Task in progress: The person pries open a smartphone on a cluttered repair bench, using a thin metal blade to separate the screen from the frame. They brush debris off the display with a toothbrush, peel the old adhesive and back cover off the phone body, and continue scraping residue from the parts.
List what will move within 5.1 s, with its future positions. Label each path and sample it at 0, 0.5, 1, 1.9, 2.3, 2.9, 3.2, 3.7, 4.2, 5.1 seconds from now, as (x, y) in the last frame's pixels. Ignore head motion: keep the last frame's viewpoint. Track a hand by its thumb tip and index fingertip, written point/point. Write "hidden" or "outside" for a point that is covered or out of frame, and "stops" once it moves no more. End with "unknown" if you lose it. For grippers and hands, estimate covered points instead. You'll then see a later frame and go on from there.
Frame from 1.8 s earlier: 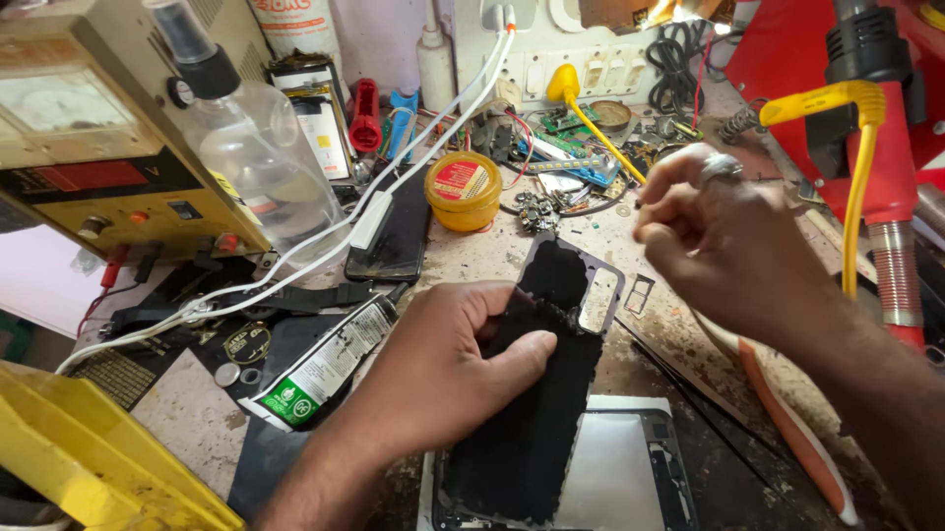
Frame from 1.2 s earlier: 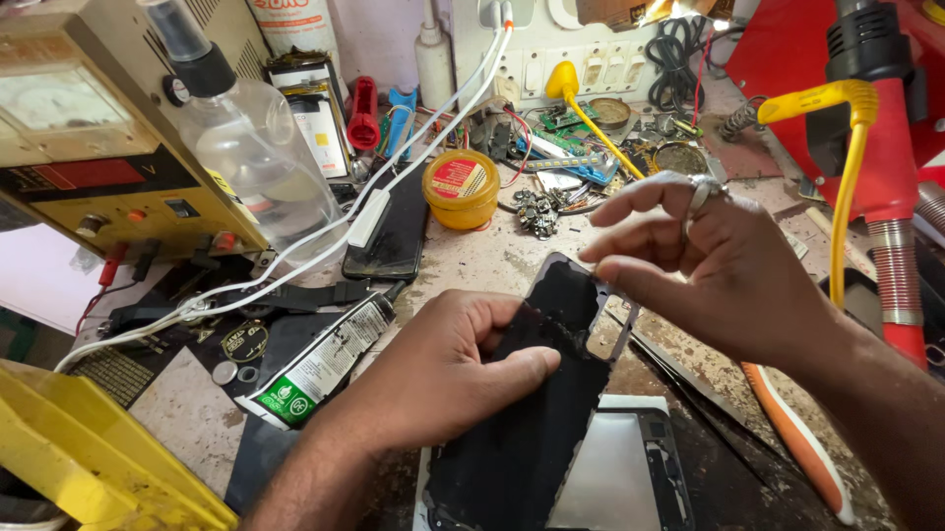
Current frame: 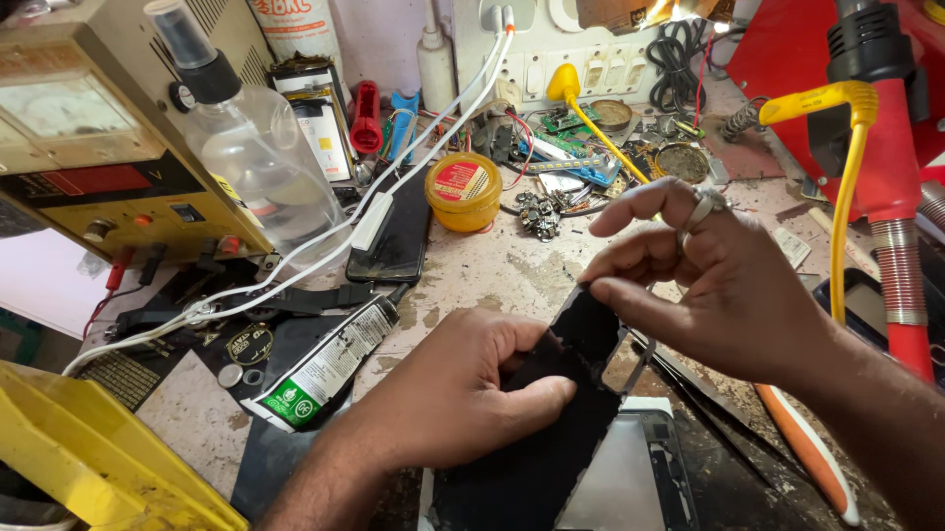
black phone back cover: (543, 410) (545, 421) (545, 390) (567, 299) (559, 282) (570, 290) (587, 272) (583, 278) (587, 278) (608, 260)
left hand: (561, 396)/(553, 386) (563, 406)/(557, 382) (563, 358)/(560, 363) (487, 249)/(509, 275) (526, 264)/(548, 282) (507, 281)/(503, 283) (504, 253)/(522, 245) (516, 271)/(538, 265) (519, 265)/(535, 267) (541, 286)/(539, 237)
right hand: (609, 296)/(608, 246) (607, 306)/(611, 265) (695, 213)/(681, 213) (605, 265)/(576, 235) (616, 238)/(598, 242) (578, 313)/(571, 230) (595, 281)/(590, 214) (585, 299)/(588, 221) (594, 313)/(600, 227) (606, 287)/(611, 235)

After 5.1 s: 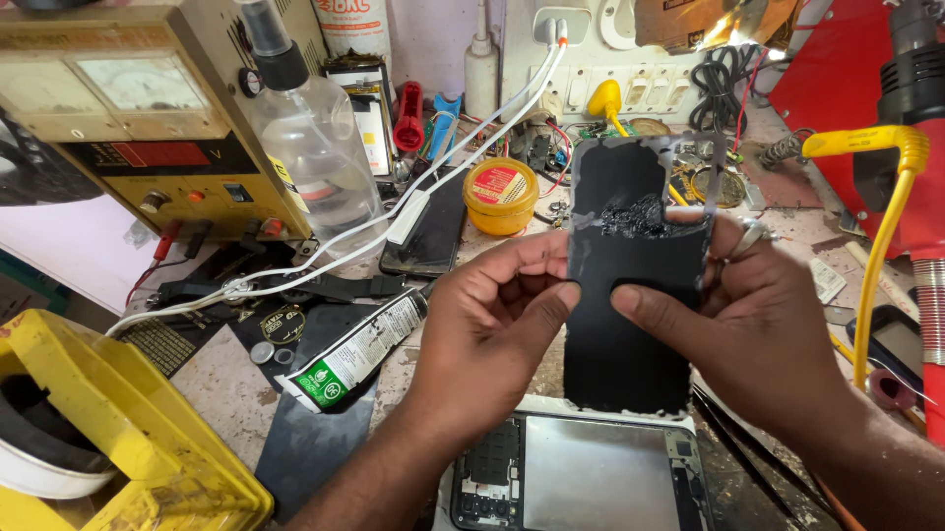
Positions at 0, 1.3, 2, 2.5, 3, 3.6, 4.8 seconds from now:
black phone back cover: (636, 274) (571, 304) (468, 253) (506, 282) (462, 233) (418, 220) (377, 211)
orange and white toothbrush: hidden hidden (774, 374) (589, 154) (541, 165) (445, 309) (536, 379)
left hand: (568, 294)/(570, 246) (549, 271)/(564, 226) (335, 183)/(468, 114) (364, 186)/(537, 137) (357, 181)/(447, 133) (282, 187)/(392, 122) (205, 176)/(318, 113)
right hand: (632, 302)/(640, 251) (592, 291)/(574, 227) (755, 366)/(800, 378) (604, 201)/(614, 200) (561, 210)/(542, 182) (512, 294)/(491, 269) (594, 372)/(555, 341)

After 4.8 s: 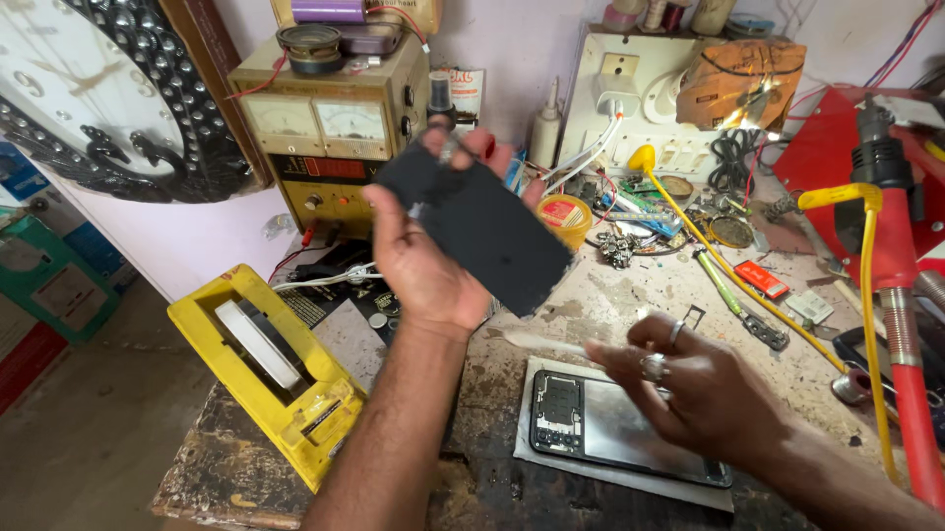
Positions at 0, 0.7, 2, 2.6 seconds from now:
black phone back cover: (472, 221) (465, 191) (530, 203) (576, 265)
orange and white toothbrush: (591, 354) (601, 254) (632, 259) (647, 280)
left hand: (358, 183)/(442, 147) (390, 202)/(502, 143) (549, 244)/(583, 188) (568, 312)/(610, 262)
right hand: (624, 376)/(592, 347) (601, 301)/(608, 282) (647, 288)/(645, 282) (706, 273)/(690, 262)

